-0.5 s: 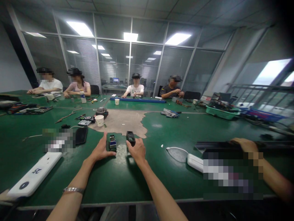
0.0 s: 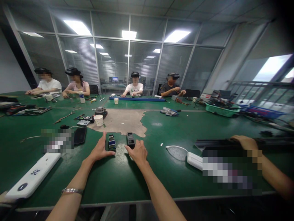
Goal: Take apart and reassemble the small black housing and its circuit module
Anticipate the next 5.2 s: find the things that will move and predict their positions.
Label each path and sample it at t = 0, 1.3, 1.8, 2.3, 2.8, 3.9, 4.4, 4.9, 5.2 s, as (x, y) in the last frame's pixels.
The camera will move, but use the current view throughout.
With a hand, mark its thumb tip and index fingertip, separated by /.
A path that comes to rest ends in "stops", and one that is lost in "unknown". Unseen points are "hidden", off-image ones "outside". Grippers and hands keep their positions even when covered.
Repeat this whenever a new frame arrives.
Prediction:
small black housing: (130, 140) (111, 140) (112, 140) (125, 134) (131, 140) (113, 136) (111, 141) (112, 141) (113, 135)
right hand: (127, 146)/(135, 144) (107, 146)/(115, 144) (107, 146)/(115, 144) (122, 138)/(127, 138) (127, 145)/(134, 144) (109, 140)/(116, 140) (108, 147)/(116, 145) (108, 147)/(115, 144) (110, 139)/(116, 138)

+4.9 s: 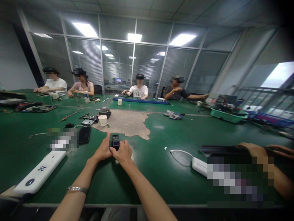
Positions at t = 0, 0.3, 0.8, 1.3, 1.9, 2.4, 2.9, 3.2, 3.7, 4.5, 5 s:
small black housing: (116, 141) (118, 136) (135, 138) (135, 142) (133, 139) (117, 136) (115, 140) (116, 141) (116, 141) (135, 137) (136, 142)
right hand: (112, 147)/(119, 145) (115, 140)/(120, 139) (133, 143)/(137, 143) (132, 147)/(139, 145) (131, 143)/(135, 144) (114, 142)/(120, 140) (112, 145)/(119, 142) (112, 148)/(120, 146) (112, 147)/(119, 144) (133, 139)/(137, 140) (134, 146)/(139, 146)

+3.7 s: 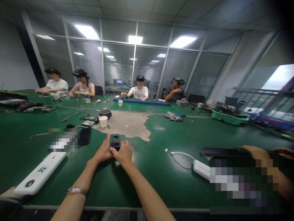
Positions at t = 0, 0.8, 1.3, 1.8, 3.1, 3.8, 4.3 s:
small black housing: (116, 142) (136, 139) (137, 143) (137, 143) (116, 143) (116, 142) (126, 134)
right hand: (113, 148)/(120, 146) (134, 141)/(138, 142) (135, 148)/(140, 148) (135, 149)/(140, 148) (113, 149)/(120, 148) (112, 148)/(119, 146) (124, 138)/(128, 138)

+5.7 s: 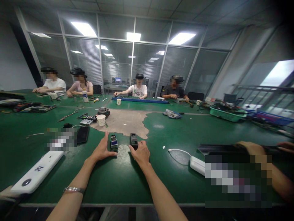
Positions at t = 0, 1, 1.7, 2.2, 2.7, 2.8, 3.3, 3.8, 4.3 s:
small black housing: (134, 141) (114, 139) (114, 142) (114, 140) (133, 137) (134, 139) (134, 141) (133, 142) (118, 138)
right hand: (131, 146)/(137, 145) (110, 143)/(117, 142) (111, 148)/(118, 145) (111, 142)/(116, 142) (131, 140)/(135, 140) (132, 142)/(136, 143) (131, 146)/(136, 146) (131, 146)/(136, 145) (115, 141)/(119, 140)

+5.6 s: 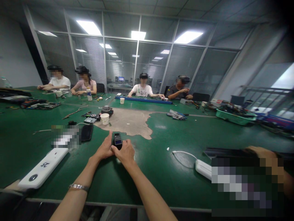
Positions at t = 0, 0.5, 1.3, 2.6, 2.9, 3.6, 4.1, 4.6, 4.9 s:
small black housing: (118, 141) (125, 133) (138, 142) (118, 139) (118, 140) (118, 141) (118, 140) (129, 133) (137, 140)
right hand: (114, 146)/(121, 144) (123, 137)/(128, 136) (134, 147)/(142, 145) (115, 143)/(121, 142) (117, 143)/(123, 141) (115, 146)/(124, 136) (116, 145)/(120, 142) (127, 136)/(131, 134) (135, 142)/(139, 141)

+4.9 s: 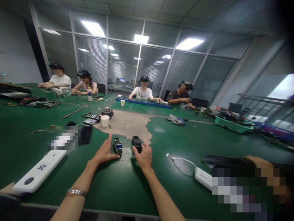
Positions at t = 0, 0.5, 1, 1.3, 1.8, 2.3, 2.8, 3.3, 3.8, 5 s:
small black housing: (137, 144) (136, 145) (125, 138) (118, 140) (117, 143) (119, 139) (136, 143) (135, 145) (128, 140) (117, 143)
right hand: (135, 146)/(139, 146) (134, 150)/(141, 146) (125, 143)/(129, 141) (116, 143)/(121, 142) (114, 150)/(122, 147) (117, 143)/(122, 142) (134, 147)/(138, 147) (133, 150)/(141, 147) (126, 144)/(130, 144) (114, 148)/(120, 146)

